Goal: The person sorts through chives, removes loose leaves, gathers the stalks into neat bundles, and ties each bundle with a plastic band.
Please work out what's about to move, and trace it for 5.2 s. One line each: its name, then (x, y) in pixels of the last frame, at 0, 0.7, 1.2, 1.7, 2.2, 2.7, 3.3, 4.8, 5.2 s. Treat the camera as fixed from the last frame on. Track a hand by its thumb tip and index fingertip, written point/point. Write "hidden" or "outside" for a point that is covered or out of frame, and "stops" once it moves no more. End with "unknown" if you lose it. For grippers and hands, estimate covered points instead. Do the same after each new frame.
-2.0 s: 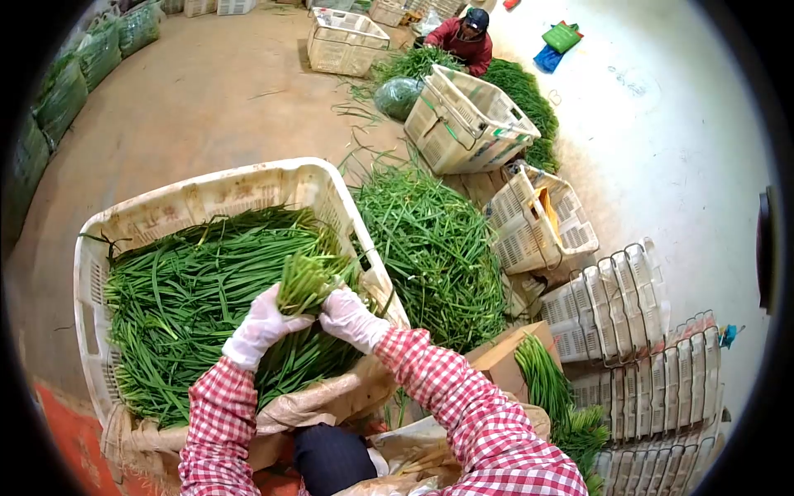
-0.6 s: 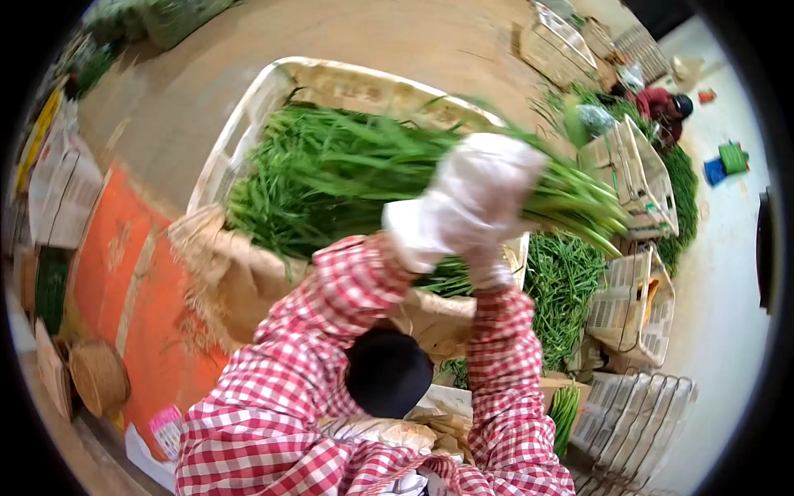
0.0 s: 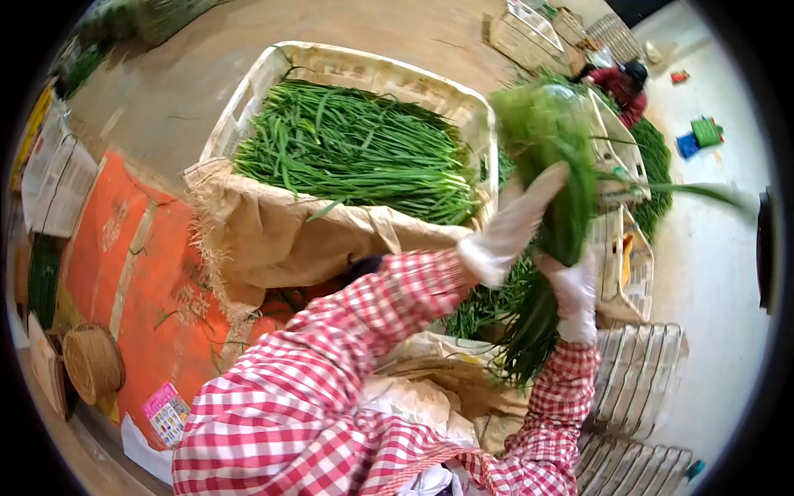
bunch of green chives: (561, 211) (476, 283) (416, 396) (398, 371) (403, 370) (397, 367) stops
left hand: (558, 180)/(560, 167) (469, 311)/(481, 299) (382, 441)/(385, 388) (373, 399)/(365, 371) (383, 403)/(376, 375) unknown
right hand: (535, 252)/(553, 217) (417, 372)/(466, 337) (462, 396)/(512, 337) (486, 376)/(487, 368) (510, 365)/(502, 338) (497, 357)/(491, 364) (448, 379)/(461, 366) (548, 301)/(570, 294) (493, 335)/(479, 340)

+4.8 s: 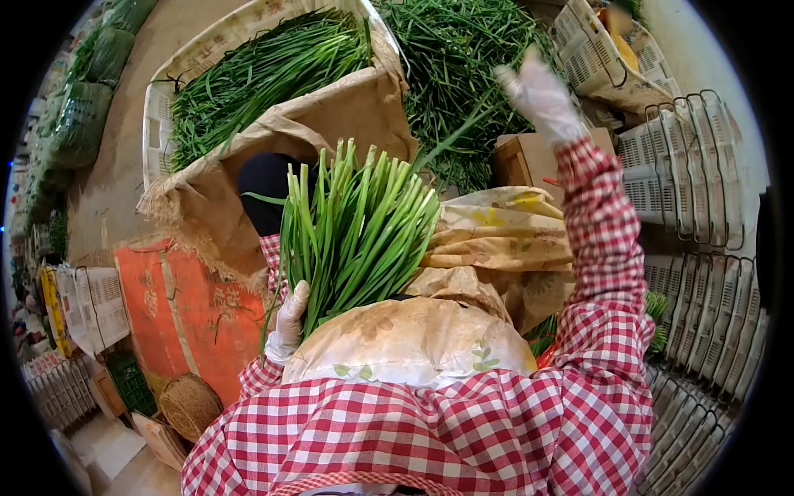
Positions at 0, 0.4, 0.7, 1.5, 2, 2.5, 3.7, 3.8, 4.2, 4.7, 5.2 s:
bunch of green chives: (351, 242) (352, 239) (347, 238) (350, 235) (396, 228) (370, 230) (330, 236) (325, 235) (332, 235) (352, 236) (348, 235)
left hand: (302, 283)/(321, 268) (301, 285)/(317, 268) (303, 284)/(318, 266) (320, 300)/(330, 270) (353, 283)/(347, 209) (316, 286)/(331, 261) (252, 284)/(290, 256) (251, 288)/(286, 256) (249, 287)/(290, 254) (257, 279)/(302, 249) (257, 274)/(304, 247)
right hand: (489, 76)/(527, 60) (417, 144)/(415, 162) (564, 67)/(536, 62) (459, 191)/(438, 215) (404, 153)/(358, 146) (460, 96)/(445, 100) (492, 125)/(499, 104) (479, 118)/(475, 103) (410, 188)/(420, 182) (398, 171)/(387, 155) (443, 104)/(418, 102)

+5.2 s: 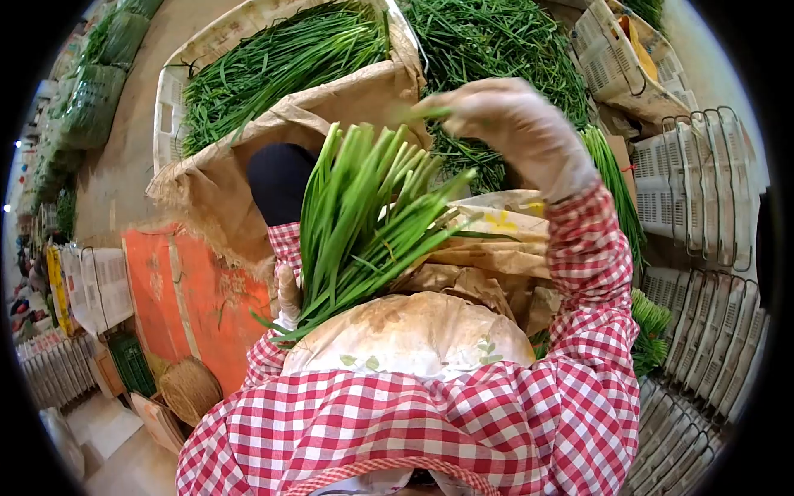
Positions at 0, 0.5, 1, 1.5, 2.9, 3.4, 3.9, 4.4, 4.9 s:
bunch of green chives: (357, 229) (328, 213) (325, 217) (346, 213) (344, 207) (333, 215) (340, 222) stops
left hand: (263, 265)/(312, 240) (264, 240)/(314, 218) (259, 245)/(309, 215) (260, 253)/(314, 220) (258, 260)/(315, 228) (250, 262)/(310, 229) (264, 263)/(314, 232) (265, 273)/(306, 238) (255, 274)/(298, 239)
right hand: (462, 104)/(436, 101) (364, 215)/(384, 195) (338, 367)/(341, 363) (656, 137)/(654, 168) (621, 265)/(597, 270) (397, 204)/(404, 172) (458, 108)/(462, 111) (411, 190)/(422, 169) (522, 112)/(530, 100)

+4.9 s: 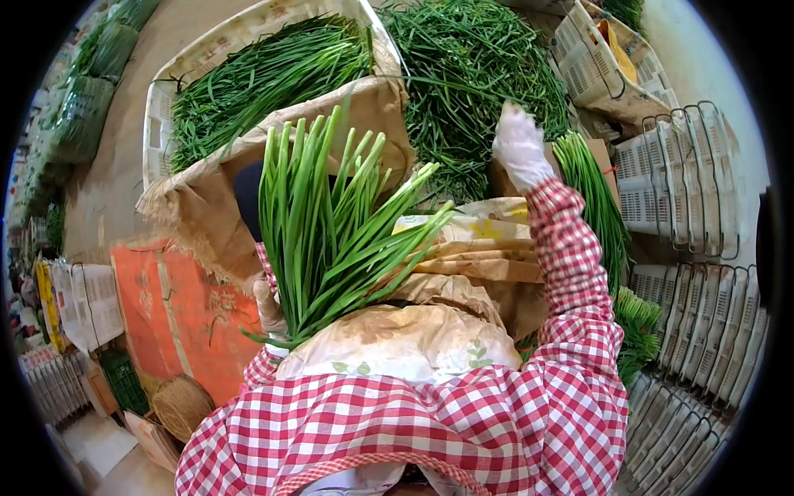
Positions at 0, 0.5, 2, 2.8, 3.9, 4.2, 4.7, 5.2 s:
bunch of green chives: (329, 236) (328, 229) (348, 230) (342, 230) (358, 227) (348, 231) (354, 237) (347, 230)
left hand: (248, 287)/(289, 252) (241, 277)/(292, 240) (275, 277)/(319, 252) (294, 261)/(324, 249) (337, 279)/(331, 247) (337, 279)/(330, 242) (324, 269)/(330, 251) (317, 265)/(320, 249)
right hand: (503, 122)/(510, 110) (412, 243)/(406, 256) (411, 148)/(408, 149) (486, 127)/(483, 139) (465, 122)/(458, 114) (387, 177)/(402, 167) (463, 85)/(469, 57) (450, 130)/(437, 117)

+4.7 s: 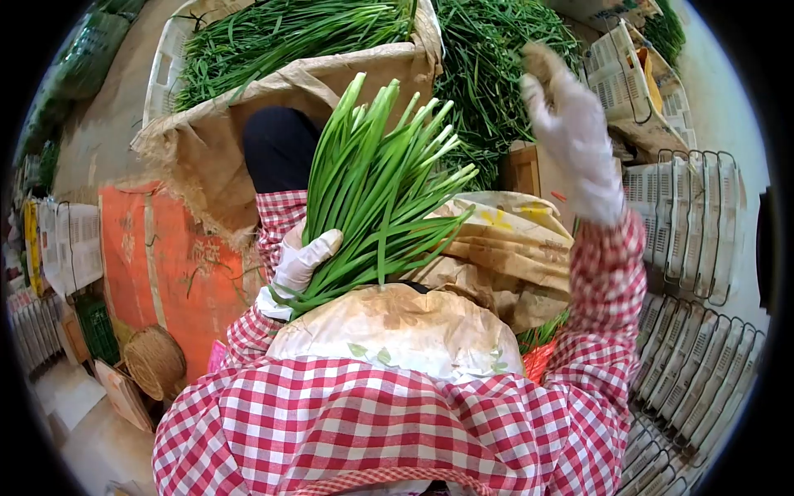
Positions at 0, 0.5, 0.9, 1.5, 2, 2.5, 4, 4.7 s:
bunch of green chives: (370, 205) (363, 196) (340, 193) (538, 113) (465, 166) (434, 158) outside (698, 225)
left hand: (332, 234)/(340, 216) (325, 229)/(329, 212) (296, 224)/(310, 210) (500, 252)/(526, 149) (413, 112)/(457, 85) (405, 69)/(454, 36) unknown
right hand: (522, 74)/(532, 48) (496, 114)/(489, 98) (482, 188)/(486, 196) (555, 124)/(487, 92) (430, 218)/(449, 175) (434, 180)/(461, 173) (408, 82)/outside (685, 232)/(711, 209)

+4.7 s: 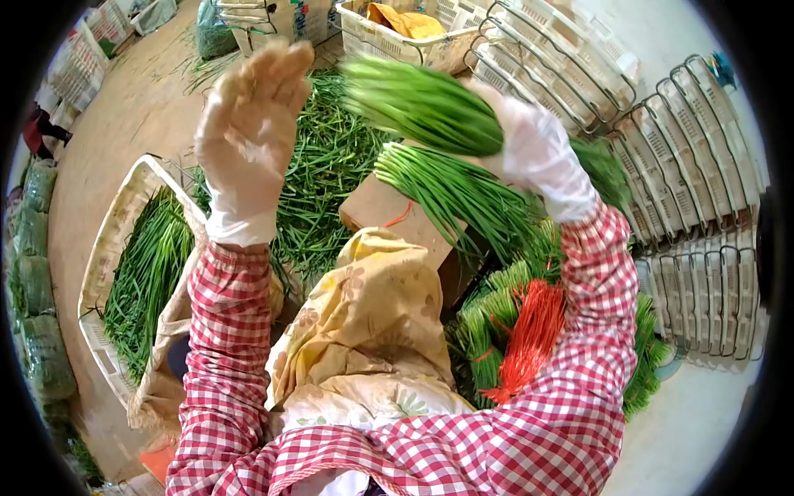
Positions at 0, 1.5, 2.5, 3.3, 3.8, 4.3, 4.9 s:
bunch of green chives: (465, 120) (447, 181) (453, 190) (440, 178) stops
bunch of green chives: (462, 192) (474, 186) (476, 190) (453, 169) stops
red plastic band: (401, 216) (401, 216) (415, 122) (424, 133) (421, 142) (428, 153) (426, 148)
left hand: (221, 80)/(265, 54) (433, 162)/(428, 156) (430, 170)/(422, 167) (399, 220)/(419, 222) (407, 220)/(407, 221) (425, 160)/(430, 165) (420, 159)/(425, 164)
right hand: (474, 137)/(466, 83) (418, 200)/(435, 165) (410, 133)/(413, 136) (421, 125)/(418, 132) (418, 137)/(417, 141) (415, 138)/(412, 142) (429, 151)/(426, 150)

